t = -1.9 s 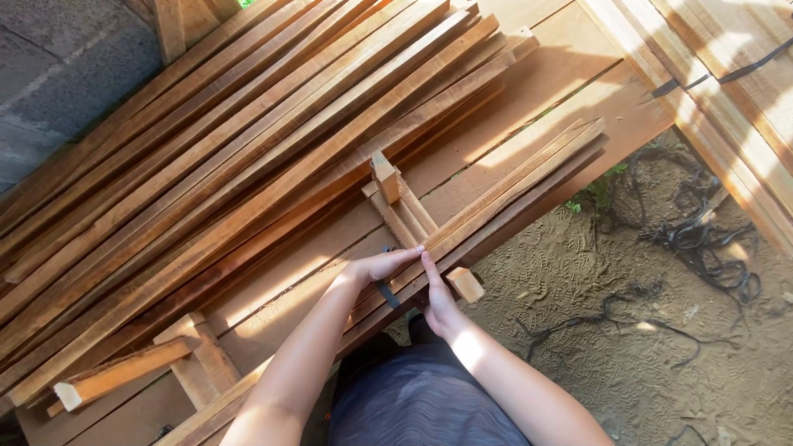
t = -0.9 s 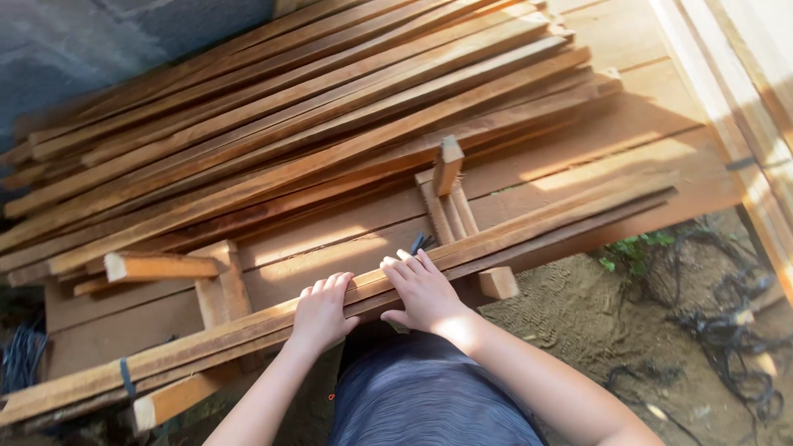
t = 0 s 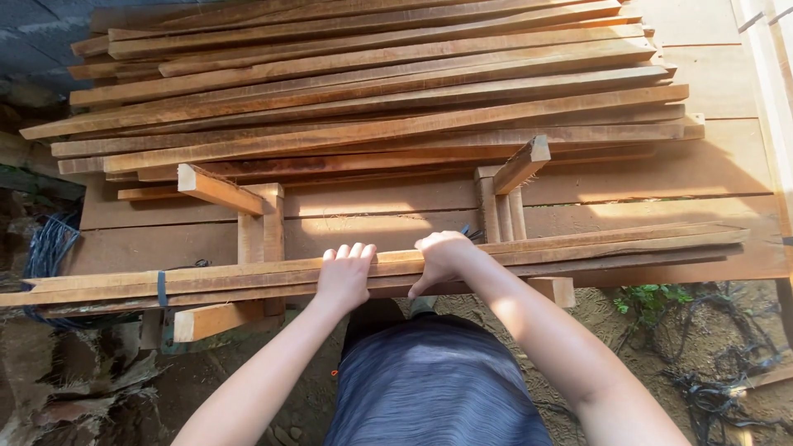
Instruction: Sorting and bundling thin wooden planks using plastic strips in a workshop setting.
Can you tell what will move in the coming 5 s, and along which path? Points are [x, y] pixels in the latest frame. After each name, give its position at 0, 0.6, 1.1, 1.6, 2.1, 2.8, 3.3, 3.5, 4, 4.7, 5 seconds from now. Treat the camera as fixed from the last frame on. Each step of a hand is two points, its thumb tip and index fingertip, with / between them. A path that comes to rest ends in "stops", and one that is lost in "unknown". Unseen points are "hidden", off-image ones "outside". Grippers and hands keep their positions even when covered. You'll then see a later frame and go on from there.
bundle of thin wooden planks tied with plastic strips: [353, 273] [346, 271] [344, 272] [342, 272] [308, 285] [278, 286] [286, 288] [295, 294] [325, 281] [346, 271] [352, 273]
left hand: [356, 290]/[370, 249] [366, 273]/[379, 249] [385, 288]/[373, 257] [297, 293]/[308, 299] [160, 342]/[196, 338] [137, 314]/[180, 302] [153, 308]/[185, 301] [147, 308]/[183, 305] [289, 324]/[307, 322] [341, 276]/[359, 288] [342, 280]/[354, 298]
right hand: [412, 305]/[428, 258] [407, 296]/[419, 255] [398, 293]/[411, 252] [313, 267]/[339, 259] [188, 286]/[219, 275] [141, 298]/[176, 281] [145, 294]/[175, 280] [167, 285]/[180, 283] [297, 262]/[323, 258] [328, 246]/[350, 262] [329, 244]/[353, 265]

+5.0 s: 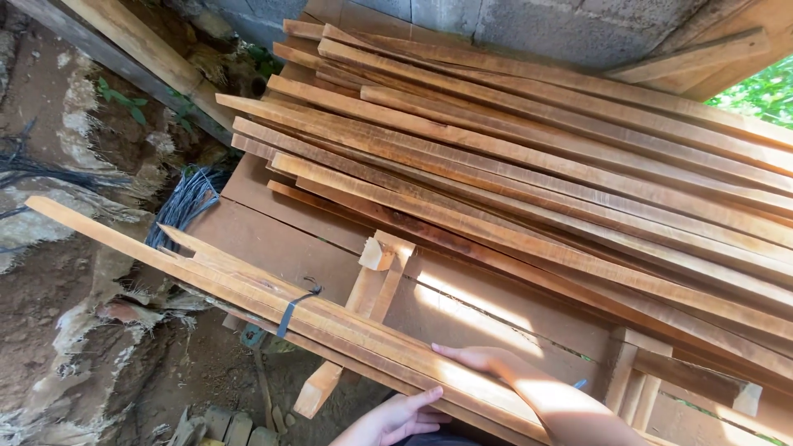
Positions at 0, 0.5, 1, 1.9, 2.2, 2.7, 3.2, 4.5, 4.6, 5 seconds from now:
bundle of thin wooden planks tied with plastic strips: [444, 382] [460, 350] [459, 351] [442, 351] [439, 355] [438, 355] [443, 352] [449, 367] [445, 360] [440, 354]
left hand: [437, 395]/[431, 401] [446, 370]/[454, 371] [449, 361]/[445, 370] [427, 351]/[431, 364] [424, 354]/[432, 373] [530, 443]/[555, 356] [527, 436]/[555, 351] [469, 405]/[500, 367] stops
right hand: [436, 345]/[441, 364] [455, 316]/[473, 336] [459, 330]/[488, 321] [597, 437]/[555, 417] [596, 426]/[555, 414] [588, 409]/[547, 403] [588, 411]/[548, 410] [570, 406]/[583, 403] [580, 374]/[601, 369] [579, 359]/[580, 364]

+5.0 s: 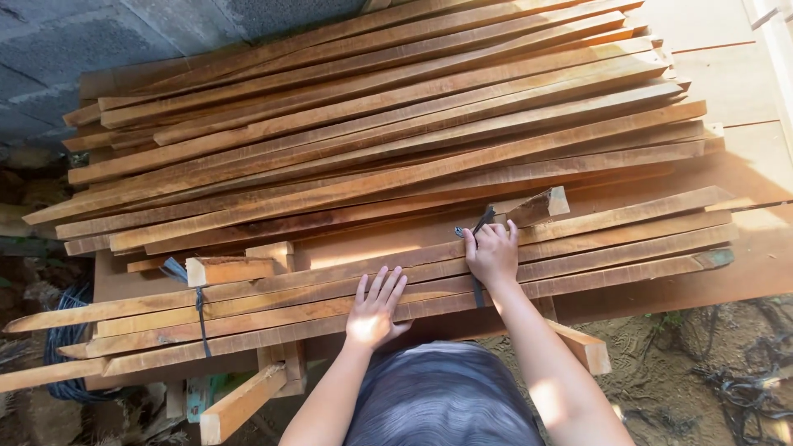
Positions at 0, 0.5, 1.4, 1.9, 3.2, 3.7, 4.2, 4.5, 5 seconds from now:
left hand: [408, 322]/[405, 275] [408, 322]/[404, 276] [406, 320]/[403, 274] [409, 322]/[398, 269] [329, 298]/[298, 273] [287, 341]/[311, 329] [270, 318]/[299, 308] stops
right hand: [464, 232]/[472, 236] [471, 265]/[479, 239] [510, 261]/[504, 287] [456, 259]/[474, 234] [375, 269]/[409, 262] [373, 268]/[408, 257] [370, 261]/[401, 262] [369, 263]/[398, 266] [377, 263]/[411, 260]

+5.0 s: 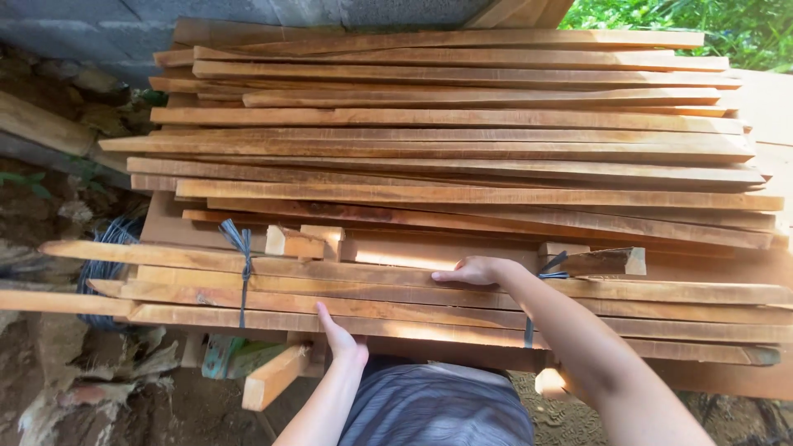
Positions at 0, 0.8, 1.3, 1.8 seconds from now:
bundle of thin wooden planks tied with plastic strips: [396, 302] [557, 395] [647, 435] [710, 409]
left hand: [316, 300]/[334, 303] [441, 425]/[438, 378] outside/[532, 398] [661, 410]/[610, 366]
right hand: [434, 278]/[459, 282] [647, 373]/[657, 357] [741, 431]/[731, 415] outside/[785, 424]

